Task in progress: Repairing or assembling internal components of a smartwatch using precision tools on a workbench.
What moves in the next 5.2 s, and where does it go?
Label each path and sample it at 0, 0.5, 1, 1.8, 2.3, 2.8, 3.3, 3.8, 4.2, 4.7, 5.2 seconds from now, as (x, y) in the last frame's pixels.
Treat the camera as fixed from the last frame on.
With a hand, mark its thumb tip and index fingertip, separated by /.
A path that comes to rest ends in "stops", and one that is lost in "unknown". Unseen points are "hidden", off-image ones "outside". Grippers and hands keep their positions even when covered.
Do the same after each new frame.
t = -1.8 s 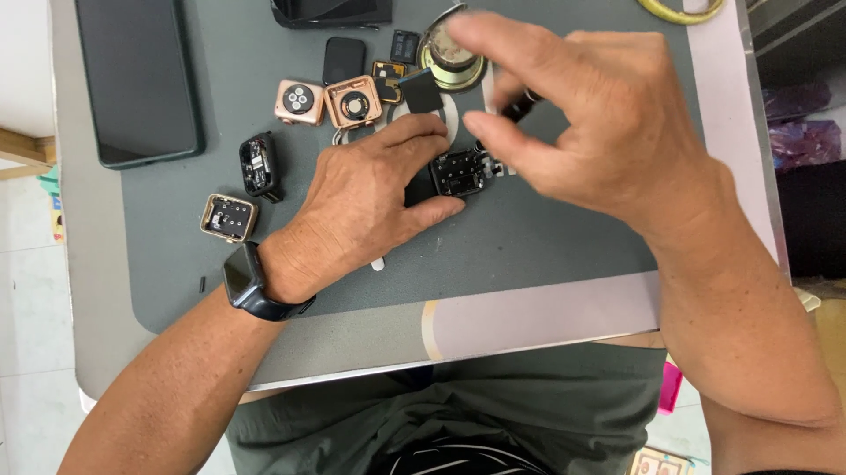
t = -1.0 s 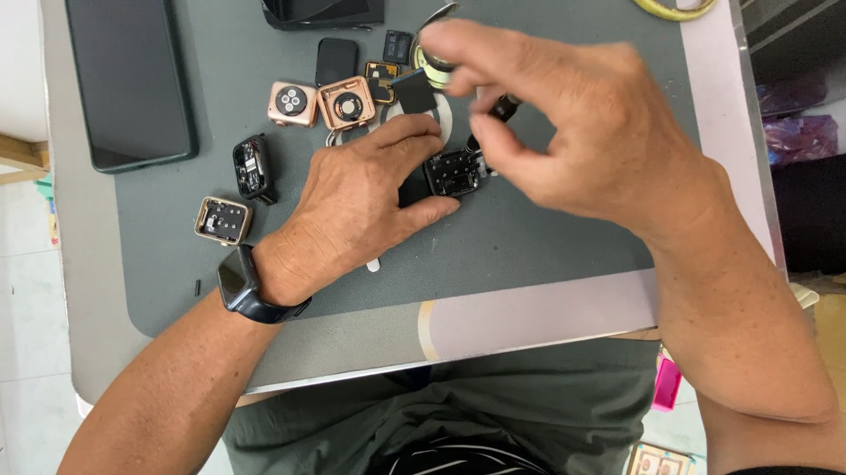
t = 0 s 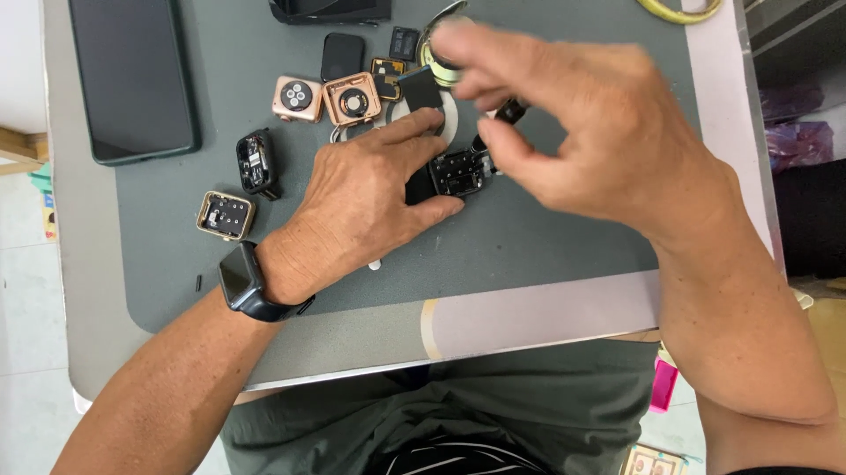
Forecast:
black precision screwdriver: (509, 112) (516, 113) (509, 113) (506, 120) (524, 103) (512, 115) (517, 111) (525, 100) (520, 108) (523, 104) (507, 119)
right hand: (500, 110)/(449, 41) (475, 97)/(461, 58) (504, 113)/(443, 47) (488, 105)/(441, 68) (500, 83)/(464, 36) (500, 94)/(451, 61) (493, 99)/(453, 60) (490, 89)/(491, 70) (481, 89)/(470, 59) (503, 80)/(457, 41) (510, 116)/(438, 71)

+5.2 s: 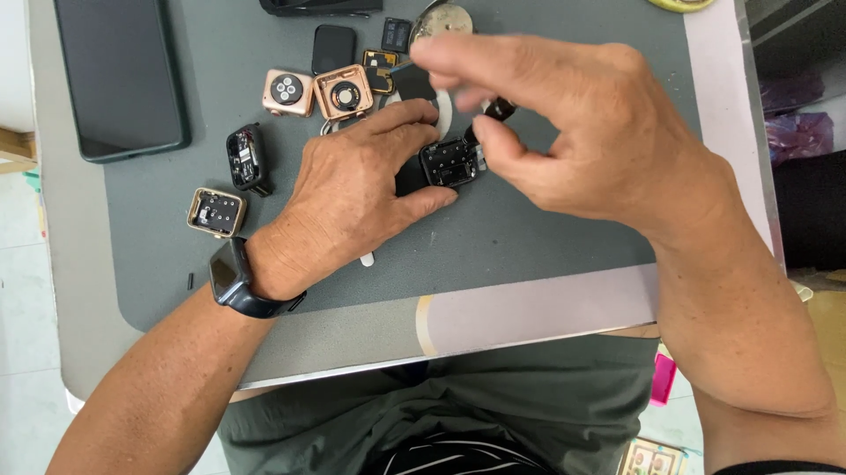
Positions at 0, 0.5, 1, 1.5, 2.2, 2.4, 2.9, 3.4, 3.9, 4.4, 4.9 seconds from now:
black precision screwdriver: (498, 110) (520, 99) (501, 104) (521, 100) (520, 94) (513, 101) (506, 97) (520, 101) (508, 98) (521, 95) (515, 90)
right hand: (502, 107)/(427, 60) (467, 82)/(458, 47) (510, 113)/(431, 50) (470, 79)/(457, 44) (491, 80)/(450, 37) (486, 84)/(447, 51) (501, 103)/(441, 18) (473, 79)/(459, 49) (512, 104)/(444, 21) (470, 78)/(462, 37) (501, 83)/(452, 12)

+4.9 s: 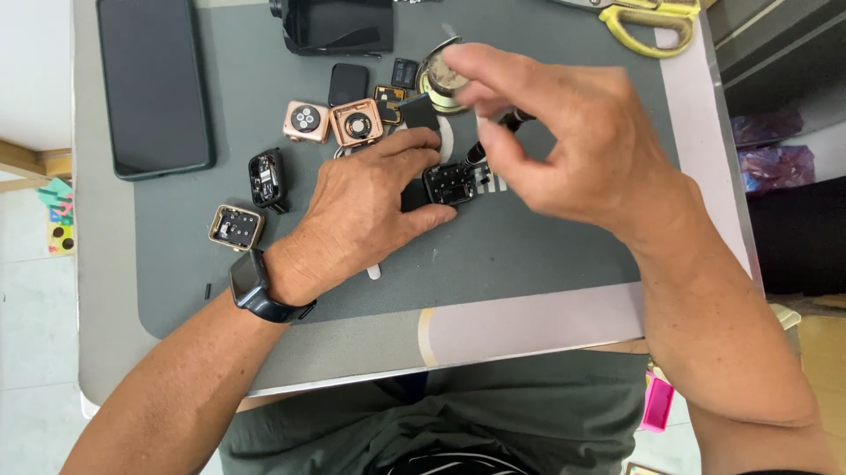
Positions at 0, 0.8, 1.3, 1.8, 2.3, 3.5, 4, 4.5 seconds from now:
black precision screwdriver: (509, 123) (504, 133) (506, 130) (510, 128) (492, 144) (512, 131) (505, 130) (506, 139)
right hand: (497, 117)/(456, 60) (493, 114)/(454, 91) (504, 126)/(452, 79) (483, 118)/(461, 75) (468, 150)/(449, 108) (489, 111)/(456, 82) (502, 129)/(452, 71) (486, 117)/(461, 97)

